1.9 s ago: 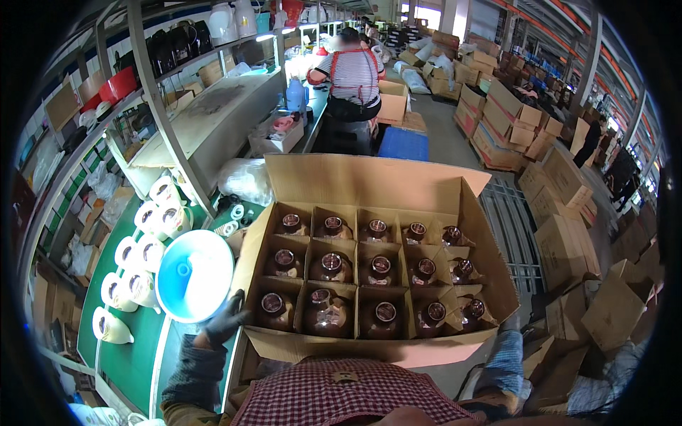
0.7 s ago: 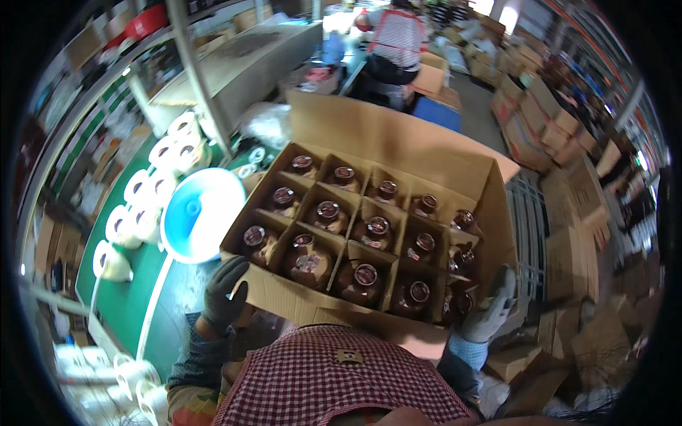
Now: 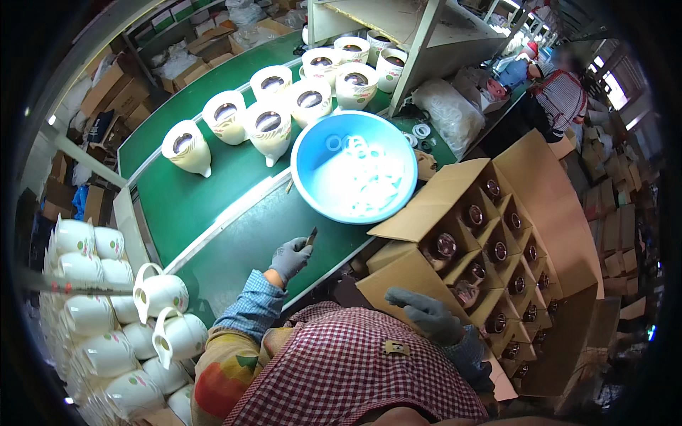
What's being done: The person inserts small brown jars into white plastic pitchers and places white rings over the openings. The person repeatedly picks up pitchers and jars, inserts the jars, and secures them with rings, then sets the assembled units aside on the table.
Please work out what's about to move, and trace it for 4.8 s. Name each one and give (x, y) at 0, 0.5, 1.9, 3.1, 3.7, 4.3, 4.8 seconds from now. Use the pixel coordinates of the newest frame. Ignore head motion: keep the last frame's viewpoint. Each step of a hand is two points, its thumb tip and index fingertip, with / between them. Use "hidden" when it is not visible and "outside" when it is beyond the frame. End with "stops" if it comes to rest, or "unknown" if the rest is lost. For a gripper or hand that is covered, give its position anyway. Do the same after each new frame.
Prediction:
small utility knife: (310, 239) (303, 226) stops
shiny brown glass jar: (440, 248) (440, 248) (256, 280) (245, 270) (206, 343) (194, 305) (223, 291)
white sealing ring: hidden hidden (374, 162) hidden (202, 336) (193, 284) hidden
white plastic pitcher: (162, 294) (162, 294) (162, 294) (162, 294) (158, 297) (200, 202) (229, 279)
left hand: (313, 248)/(314, 244) (292, 232)/(288, 221) (221, 289)/(247, 266) (205, 279)/(226, 258) (182, 363)/(187, 335) (172, 328)/(183, 301) (219, 283)/(229, 256)
right hand: (410, 309)/(398, 290) (449, 259)/(456, 229) (370, 161)/(376, 158) (238, 285)/(210, 239) (171, 303)/(147, 289) (216, 189)/(213, 172) (247, 292)/(233, 265)

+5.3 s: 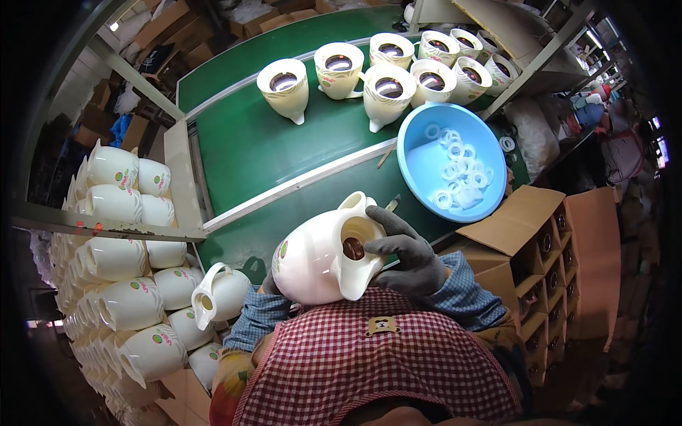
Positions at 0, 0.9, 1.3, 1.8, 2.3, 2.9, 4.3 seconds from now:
shiny brown glass jar: (353, 248) (366, 236) (371, 239) hidden hidden (314, 131) (345, 102)
white plastic pitcher: (325, 256) (336, 249) (342, 245) (351, 237) (351, 219) (314, 138) (344, 109)
left hand: (315, 249)/(328, 224) (332, 246)/(344, 222) (335, 243)/(349, 220) (318, 243)/(332, 227) (318, 248)/(320, 216) (318, 166)/(323, 148) (480, 275)/(502, 269)
right hand: (374, 287)/(368, 250) (392, 279)/(386, 247) (399, 276)/(391, 242) (407, 259)/(404, 202) (403, 230)/(403, 182) (398, 253)/(390, 227) (537, 243)/(548, 229)

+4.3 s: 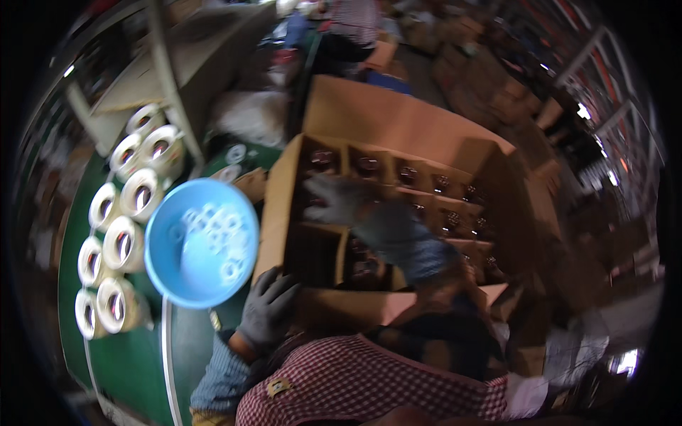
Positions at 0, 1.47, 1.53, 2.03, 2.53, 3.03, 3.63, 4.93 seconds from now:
shiny brown glass jar: (318, 200) (243, 421) (244, 422) (205, 425) outside outside outside outside
white sealing ring: hidden hidden hidden (173, 341) (168, 262) outside outside outside
left hand: (291, 309)/(298, 286) outside/(227, 412) outside/(232, 414) outside/(209, 404) outside/(207, 422) outside outside outside
right hand: (312, 211)/(309, 187) (219, 243)/(211, 246) (225, 241)/(217, 243) (165, 339)/(164, 336) (169, 272)/(167, 256) outside/(191, 423) outside outside

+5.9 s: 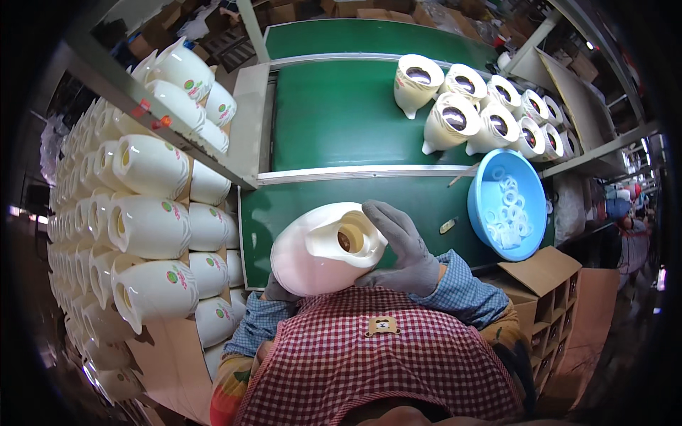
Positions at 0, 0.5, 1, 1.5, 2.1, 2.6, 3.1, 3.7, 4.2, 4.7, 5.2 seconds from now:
shiny brown glass jar: (346, 241) (351, 238) (369, 200) (361, 71) (373, 66) stops
white plastic pitcher: (325, 249) (328, 245) (337, 206) (353, 81) (375, 75) stops
pair of white plastic pitchers: (144, 288) (144, 288) (144, 288) (144, 288) (144, 288) (144, 288) (135, 279) (144, 342) (282, 216) (278, 206) (278, 206)
pair of white plastic pitchers: (139, 224) (139, 224) (139, 224) (139, 224) (139, 224) (139, 224) (132, 219) (207, 243) (347, 196) (336, 209) (336, 209)
pair of white plastic pitchers: hidden hidden hidden hidden hidden (99, 296) (99, 296) (99, 296) (99, 296) (99, 296) (113, 325)
left hand: (314, 250)/(320, 228) (311, 242)/(321, 228) (287, 214)/(306, 201) (355, 101)/(356, 90) (380, 138)/(375, 122) (185, 310)/(168, 299) (141, 290)/(128, 269) (145, 363)/(130, 340) (280, 228)/(274, 211) (239, 256)/(231, 230) (95, 315)/(77, 304)
right hand: (359, 286)/(364, 210) (365, 284)/(372, 204) (372, 242)/(381, 177) (386, 207)/(398, 186) (392, 204)/(402, 183) (326, 177)/(318, 167) (136, 199)/(102, 206) (205, 227)/(177, 231) (358, 202)/(343, 184) (288, 211)/(269, 180) (82, 252)/(72, 210)

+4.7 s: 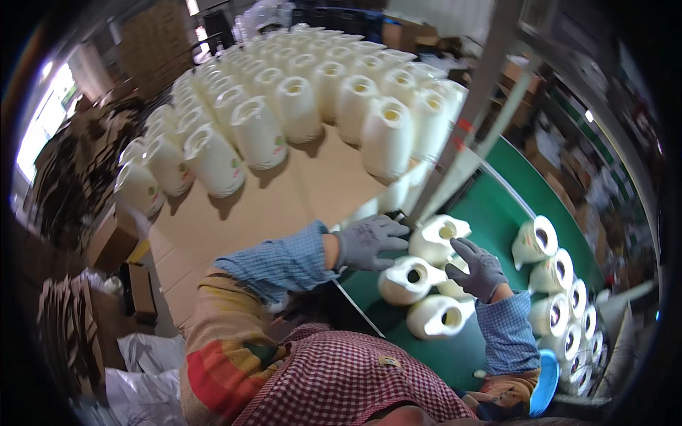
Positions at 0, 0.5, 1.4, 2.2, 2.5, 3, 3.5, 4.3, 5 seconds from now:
pair of white plastic pitchers: (237, 147) (198, 163) (197, 184) (523, 187) (485, 168) (466, 205) (467, 195) stops
pair of white plastic pitchers: (314, 101) (314, 101) (310, 168) (588, 275) (542, 209) (487, 234) (509, 229) stops
left hand: (386, 261)/(401, 242) (205, 143)/(199, 117) (171, 190)/(175, 168) (513, 194)/(530, 175) (493, 167)/(500, 155) (462, 208)/(472, 200) (416, 295)/(436, 289) (148, 156)/(127, 152) (153, 155)/(146, 157)
right hand: (448, 272)/(454, 243) (278, 108)/(300, 77) (305, 156)/(299, 127) (592, 293)/(609, 268) (538, 232)/(541, 205) (489, 239)/(489, 219) (497, 218)/(497, 203) (234, 128)/(239, 119) (233, 115)/(238, 98)

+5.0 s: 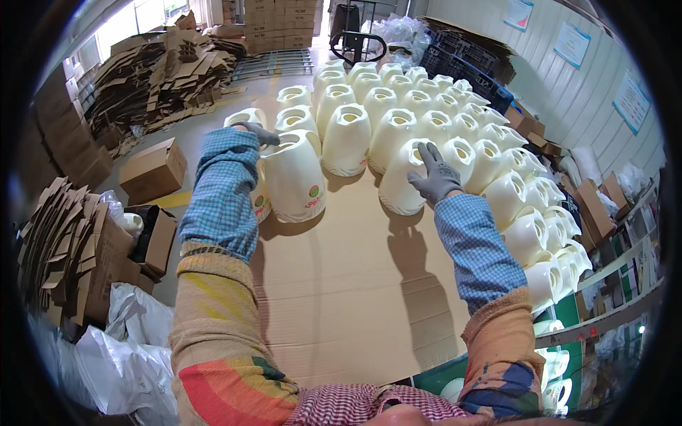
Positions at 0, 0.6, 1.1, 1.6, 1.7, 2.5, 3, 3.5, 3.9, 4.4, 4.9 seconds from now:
pair of white plastic pitchers: (250, 165) (260, 160) (232, 206) (451, 333) (508, 377) outside outside outside outside outside outside
white plastic pitcher: (293, 177) (292, 175) (277, 208) (376, 405) outside outside outside outside outside outside outside
white plastic pitcher: (407, 177) (406, 184) (423, 247) (538, 412) outside outside outside stops
left hand: (275, 146)/(257, 138) (269, 146)/(255, 133) (242, 182)/(237, 174) (383, 375)/(396, 364) (443, 414)/(460, 405) outside outside outside outside outside outside
right hand: (411, 174)/(420, 153) (425, 191)/(424, 180) (457, 230)/(458, 222) (571, 420)/(580, 408) unknown

